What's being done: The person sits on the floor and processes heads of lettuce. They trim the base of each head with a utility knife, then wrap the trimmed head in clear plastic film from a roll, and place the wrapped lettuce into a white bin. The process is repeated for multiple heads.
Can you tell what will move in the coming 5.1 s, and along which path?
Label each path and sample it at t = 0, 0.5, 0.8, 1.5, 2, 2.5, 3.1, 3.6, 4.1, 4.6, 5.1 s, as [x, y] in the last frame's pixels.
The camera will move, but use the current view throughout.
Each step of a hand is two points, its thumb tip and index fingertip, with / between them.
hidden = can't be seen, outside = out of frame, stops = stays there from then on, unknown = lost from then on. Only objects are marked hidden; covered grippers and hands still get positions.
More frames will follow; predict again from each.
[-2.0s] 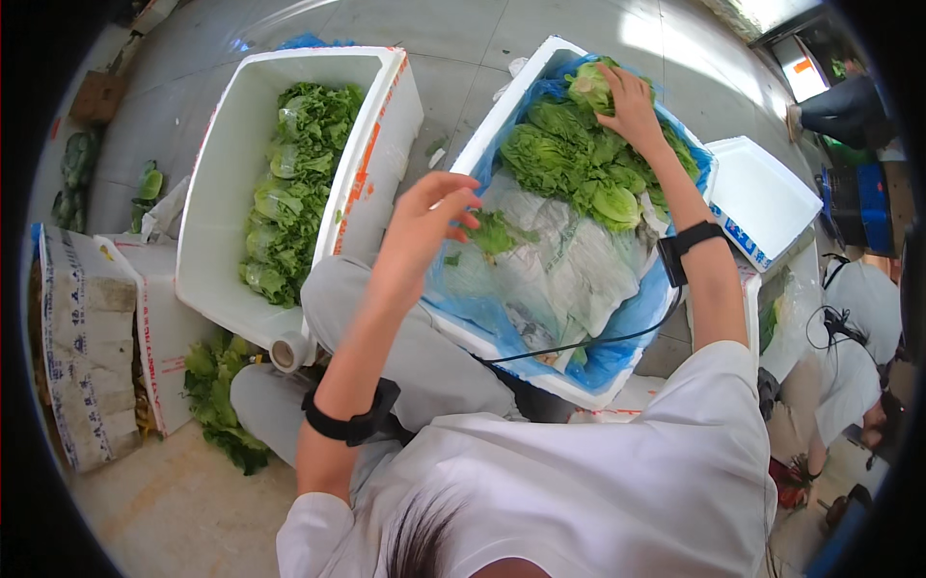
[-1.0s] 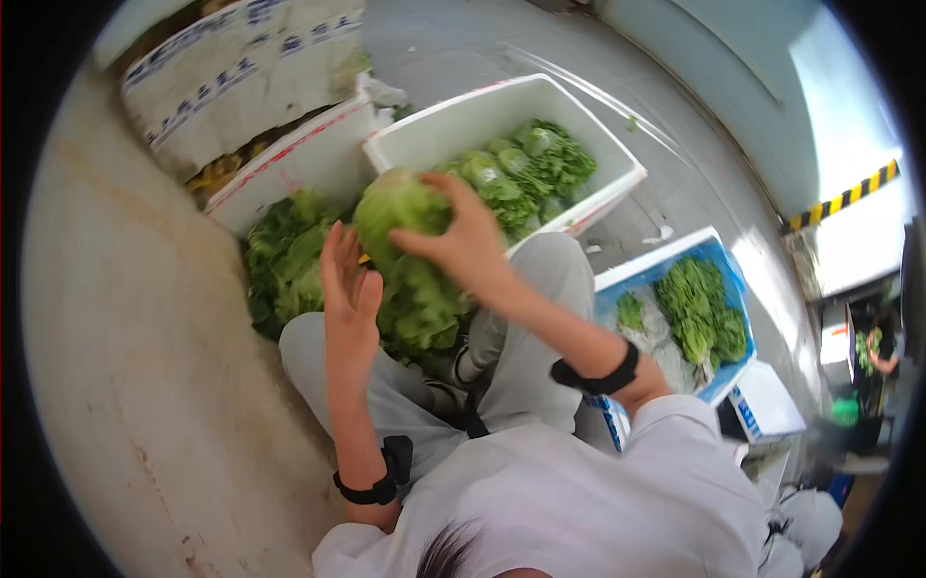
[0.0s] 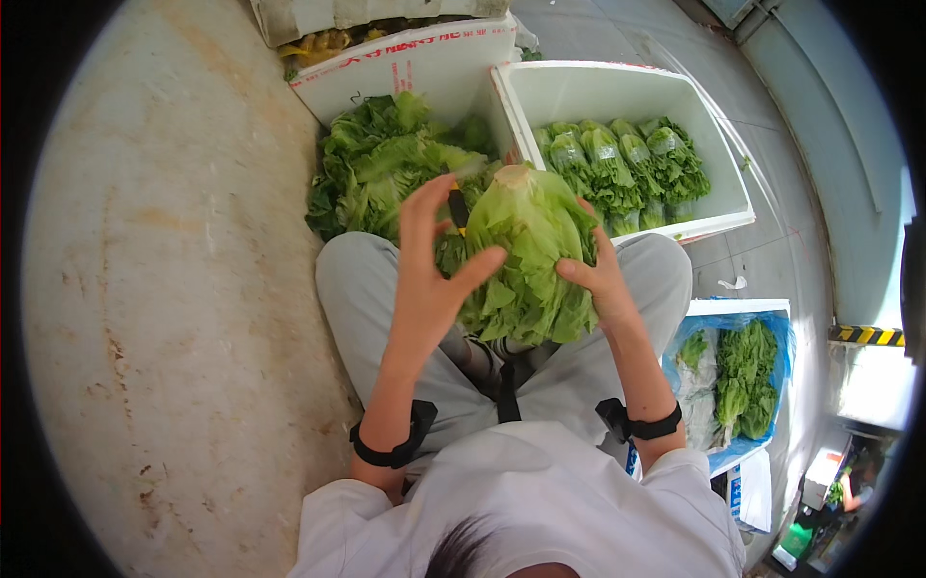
head of green lettuce: [528, 253] [534, 251] [527, 262] [525, 279] [529, 279] [547, 290] [575, 264] [564, 247] [497, 216] [483, 240] [485, 270]
left hand: [495, 251]/[452, 181] [522, 257]/[480, 223] [499, 257]/[471, 236] [495, 255]/[494, 210] [483, 227]/[488, 197] [439, 207]/[428, 182] [451, 223]/[452, 204] [432, 222]/[432, 201] [512, 256]/[471, 200] [401, 243]/[447, 224] [452, 251]/[446, 233]
right hand: [552, 266]/[562, 196] [529, 308]/[578, 196] [528, 308]/[562, 200] [554, 275]/[553, 215] [552, 263]/[551, 222] [605, 255]/[561, 239] [638, 224]/[590, 206] [633, 219]/[588, 202] [498, 283]/[542, 205] [614, 206]/[602, 188] [502, 271]/[513, 230]

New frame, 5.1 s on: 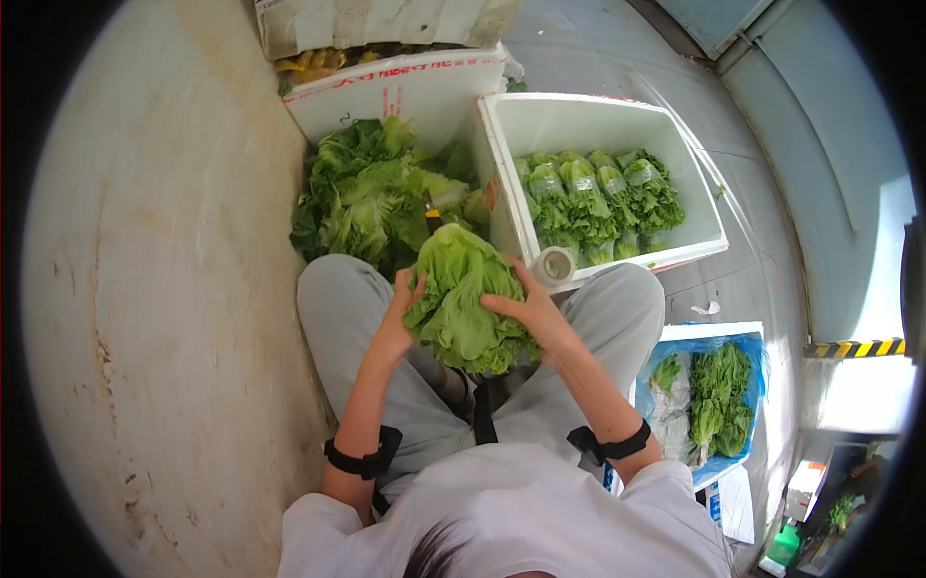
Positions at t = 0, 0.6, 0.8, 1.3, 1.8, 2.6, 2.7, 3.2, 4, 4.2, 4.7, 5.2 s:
head of green lettuce: [466, 296] [422, 286] [381, 255] [384, 259] [384, 254] [447, 302] [453, 293] [439, 298] [429, 307] [422, 314] [438, 316] [430, 311]
yellow and black utility knife: [433, 217] [433, 217] [434, 218] [436, 219] [454, 207] [488, 231] [510, 228] [513, 241] [511, 287] [517, 288] [511, 260] [540, 275]
left hand: [434, 277]/[429, 260] [408, 277]/[395, 247] [323, 262]/[331, 243] [366, 275]/[322, 250] [398, 279]/[331, 229] [398, 300]/[385, 242] [407, 286]/[389, 239] [437, 322]/[411, 256] [429, 314]/[403, 257] [420, 322]/[403, 258] [395, 300]/[433, 279] [420, 328]/[410, 261]
right hand: [483, 298]/[493, 259] [431, 298]/[464, 230] [467, 184]/[479, 166] [434, 242]/[451, 233] [437, 234]/[445, 234] [470, 271]/[462, 244] [475, 273]/[475, 240] [456, 304]/[495, 247] [445, 345]/[489, 286] [470, 334]/[495, 292] [460, 313]/[497, 272] [501, 303]/[520, 270]

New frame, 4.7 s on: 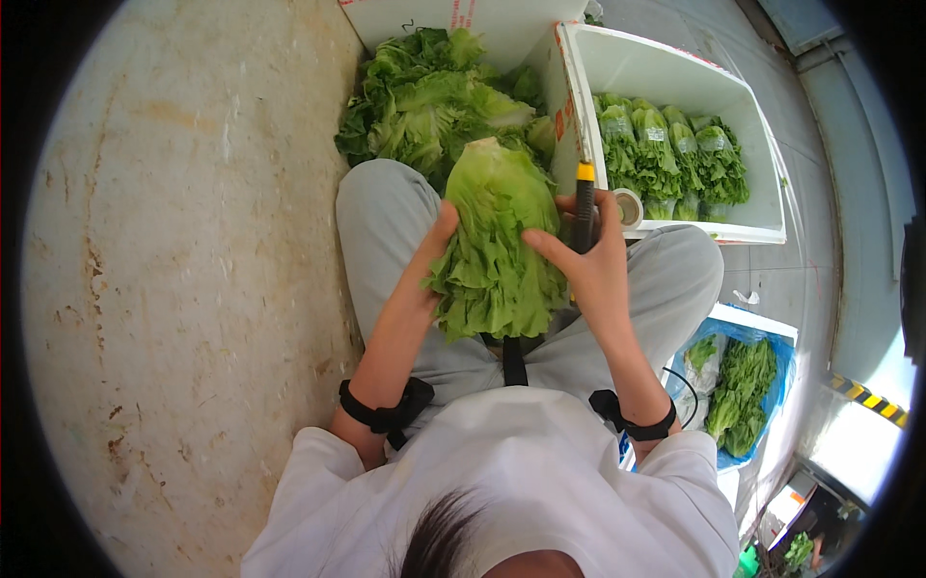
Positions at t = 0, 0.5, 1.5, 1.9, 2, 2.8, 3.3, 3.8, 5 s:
head of green lettuce: [496, 238] [490, 231] [467, 215] [450, 196] [443, 194] [470, 241] [482, 274] [522, 315] [482, 239]
yellow and black utility knife: [583, 192] [612, 214] [577, 228] [547, 178] [528, 165] [604, 119] [599, 223] [557, 158] [580, 144]
left hand: [452, 212]/[494, 197] [478, 248]/[473, 173] [489, 258]/[434, 157] [472, 227]/[411, 149] [461, 219]/[403, 151] [447, 272]/[444, 167] [443, 299]/[472, 204] [478, 352]/[515, 226] [484, 278]/[462, 172]
right hand: [524, 239]/[569, 201] [573, 236]/[596, 204] [569, 262]/[593, 215] [542, 205]/[566, 181] [527, 189]/[549, 171] [607, 139]/[590, 129] [592, 263]/[609, 188] [562, 166]/[573, 157] [581, 175]/[609, 160]

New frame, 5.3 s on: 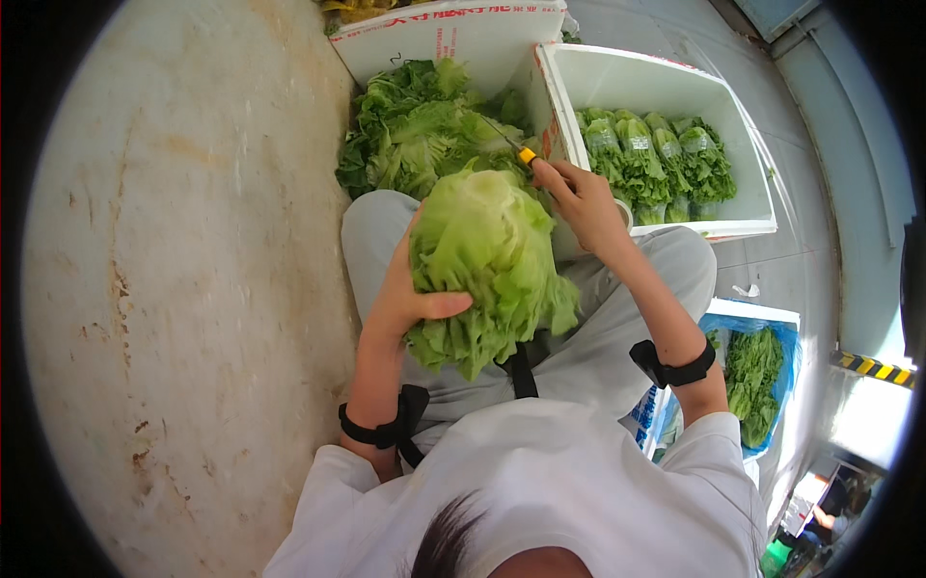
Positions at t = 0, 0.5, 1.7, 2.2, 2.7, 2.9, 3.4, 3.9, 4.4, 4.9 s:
head of green lettuce: [485, 263] [470, 324] [406, 234] [444, 242] [510, 269] [510, 269] [501, 250] [516, 270] [570, 322] [557, 320]
yellow and black utility knife: [531, 159] [578, 240] [485, 189] stops
roll of clear plastic film: [619, 217] [619, 217] [619, 217] [602, 219] [575, 258] [561, 256] [566, 253] [600, 259] [570, 253] [548, 249]
left hand: [463, 299]/[454, 208] [407, 362]/[488, 247] [346, 221]/[377, 196] [401, 227]/[420, 207] [511, 248]/[503, 224] [505, 251]/[504, 228] [512, 250]/[478, 216] [498, 275]/[500, 231] [578, 342]/[571, 283] [570, 327]/[543, 276]
right hand: [547, 163]/[544, 180] [576, 277]/[563, 206] [597, 177]/[600, 173] [605, 243]/[608, 220] [566, 260]/[566, 241] [558, 265]/[559, 244] [555, 277]/[566, 235] [584, 278]/[599, 249] [586, 281]/[573, 273] [530, 242]/[542, 240]

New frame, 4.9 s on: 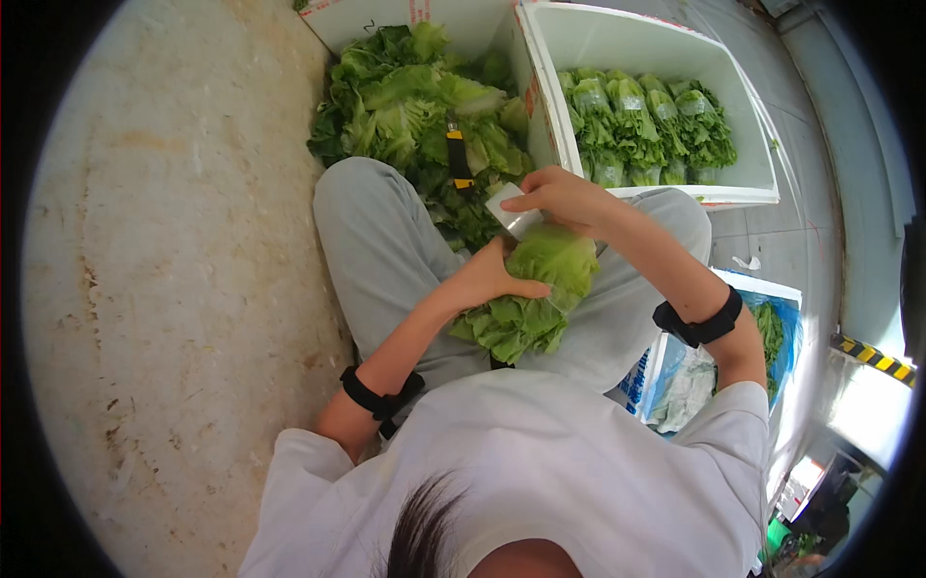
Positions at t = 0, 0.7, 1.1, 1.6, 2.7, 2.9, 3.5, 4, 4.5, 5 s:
head of green lettuce: [535, 286] [464, 229] [490, 241] [551, 286] [489, 220] [514, 247] [562, 302] [472, 196] [498, 239] [497, 251]
roll of clear plastic film: [515, 210] [552, 229] [571, 230] [555, 219] [584, 233] [600, 244] [542, 219] [476, 243] [597, 228] [586, 220]
left hand: [547, 294]/[521, 240] [459, 224]/[450, 197] [479, 232]/[482, 206] [548, 313]/[544, 238] [494, 232]/[470, 180] [515, 271]/[506, 203] [564, 321]/[553, 260] [485, 218]/[469, 183] [481, 249]/[487, 200] [440, 244]/[510, 213]
right hand: [502, 203]/[519, 202] [527, 242]/[554, 210] [548, 243]/[576, 217] [577, 244]/[564, 223] [572, 250]/[582, 214] [593, 261]/[586, 221] [539, 222]/[548, 202] [473, 262]/[477, 223] [576, 238]/[591, 204] [550, 239]/[571, 195]

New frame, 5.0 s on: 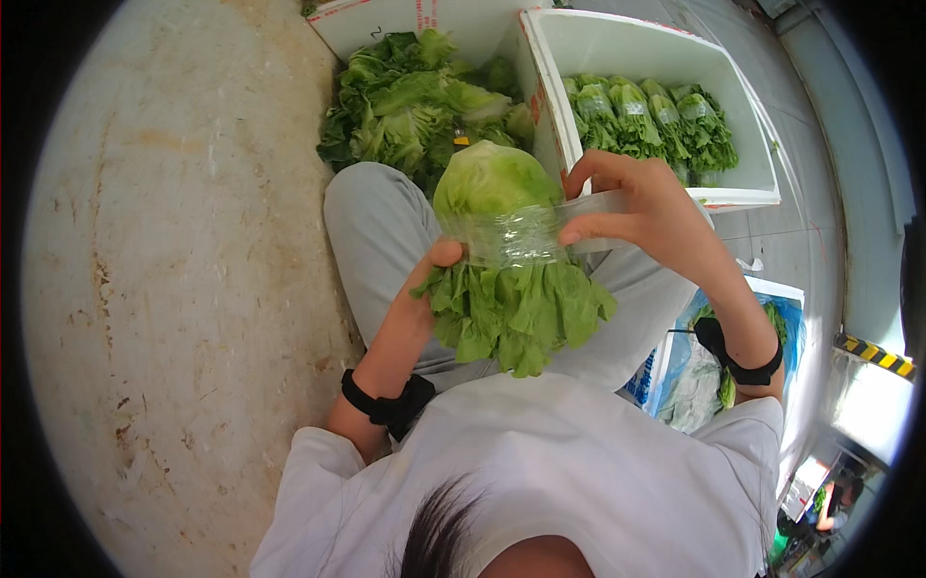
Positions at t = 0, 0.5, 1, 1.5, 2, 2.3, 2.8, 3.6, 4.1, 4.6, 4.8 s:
head of green lettuce: [509, 253] [526, 246] [500, 225] [514, 254] [509, 231] [505, 242] [520, 225] [481, 276] [449, 246] [481, 215] [492, 217]
roll of clear plastic film: [596, 223] [590, 219] [576, 220] [576, 227] [595, 201] [584, 197] hidden hidden hidden [597, 184] [593, 193]
left hand: [456, 246]/[521, 217] [474, 236]/[489, 194] [488, 214]/[487, 193] [462, 247]/[497, 201] [489, 220]/[489, 190] [455, 239]/[491, 191] [492, 213]/[485, 185] [382, 261]/[517, 207] [292, 246]/[473, 112] [371, 198]/[492, 128] [416, 200]/[501, 147]
right hand: [562, 240]/[581, 199] [550, 247]/[571, 212] [529, 190]/[560, 197] [537, 157]/[570, 167] [559, 137]/[596, 147] [549, 136]/[581, 149] [539, 149]/[554, 161] [515, 170]/[525, 166] [481, 219]/[487, 213] [587, 200]/[581, 173] [590, 180]/[590, 164]

